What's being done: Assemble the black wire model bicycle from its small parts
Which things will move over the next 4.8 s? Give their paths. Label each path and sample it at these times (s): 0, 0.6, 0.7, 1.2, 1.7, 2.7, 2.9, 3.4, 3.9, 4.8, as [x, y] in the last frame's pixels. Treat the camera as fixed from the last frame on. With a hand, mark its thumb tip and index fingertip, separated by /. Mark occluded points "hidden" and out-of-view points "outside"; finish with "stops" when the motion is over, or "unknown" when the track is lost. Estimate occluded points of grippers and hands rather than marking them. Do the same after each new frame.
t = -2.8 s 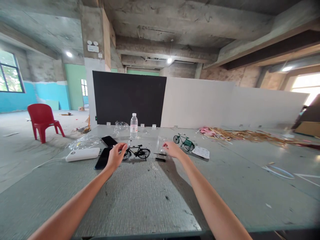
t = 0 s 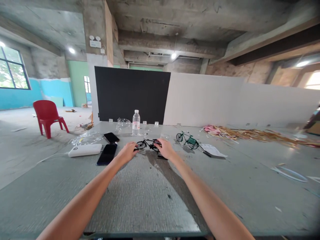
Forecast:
small black pannier box: hidden [144, 150] [144, 149] [143, 149] [147, 146] [143, 151] [142, 154] [159, 144] [158, 144] [157, 146]
left hand: [140, 149]/[139, 148] [145, 147]/[146, 147] [145, 146]/[145, 147] [144, 146]/[144, 147] [147, 147]/[143, 141] [148, 147]/[145, 142] [147, 150]/[147, 147] [139, 144]/[138, 140] [139, 146]/[141, 145] [136, 142]/[138, 143]
right hand: [155, 144]/[154, 143] [158, 144]/[156, 141] [158, 143]/[155, 142] [158, 143]/[157, 138] [147, 152]/[145, 143] [151, 145]/[150, 142] [142, 157]/[140, 150] [160, 142]/[158, 141] [157, 145]/[156, 143] [165, 138]/[163, 139]

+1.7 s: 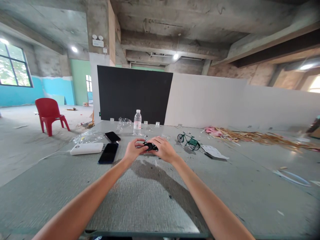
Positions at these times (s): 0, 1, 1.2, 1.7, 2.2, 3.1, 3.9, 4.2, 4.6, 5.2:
black wire model bicycle: [149, 145] [153, 148] [149, 150] [150, 147] [150, 147] [149, 146] [149, 147] [148, 147] [146, 147] [137, 147]
small black pannier box: [149, 146] [144, 151] [144, 153] [160, 144] [160, 144] [158, 146] hidden hidden hidden hidden
left hand: [149, 147]/[145, 141] [149, 147]/[147, 141] [149, 150]/[148, 147] [140, 144]/[139, 139] [140, 145]/[143, 144] [137, 142]/[139, 143] [135, 142]/[137, 145] [135, 141]/[136, 144] [134, 141]/[136, 144] [124, 133]/[127, 137]
right hand: [148, 151]/[146, 143] [153, 145]/[151, 142] [143, 157]/[141, 150] [162, 143]/[159, 141] [158, 145]/[157, 143] [167, 138]/[165, 139] [156, 142]/[153, 140] [156, 143]/[151, 141] [156, 143]/[150, 141] [151, 148]/[141, 140]

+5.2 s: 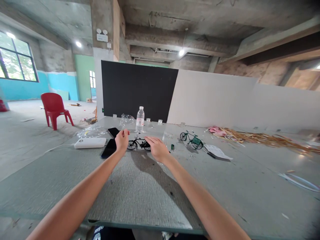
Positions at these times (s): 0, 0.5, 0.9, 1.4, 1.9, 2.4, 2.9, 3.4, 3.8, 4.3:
black wire model bicycle: [139, 144] [159, 145] [173, 145] [158, 145] [137, 144] [176, 147] [147, 145] stops
small black pannier box: hidden [168, 145] [181, 145] [167, 144] [144, 144] [185, 146] [155, 145] [157, 146] stops
left hand: [126, 130]/[130, 133] [131, 132]/[133, 136] [131, 132]/[133, 136] [130, 131]/[132, 135] [122, 129]/[125, 133] [129, 132]/[132, 136] [139, 137]/[140, 138] [143, 143]/[142, 141] stops
right hand: [153, 145]/[143, 137] [171, 140]/[164, 139] [181, 140]/[177, 139] [166, 138]/[163, 139] [143, 138]/[140, 138] [183, 140]/[180, 140] [153, 139]/[151, 139] [157, 151]/[157, 142] [157, 150]/[157, 142] [164, 151]/[162, 146]

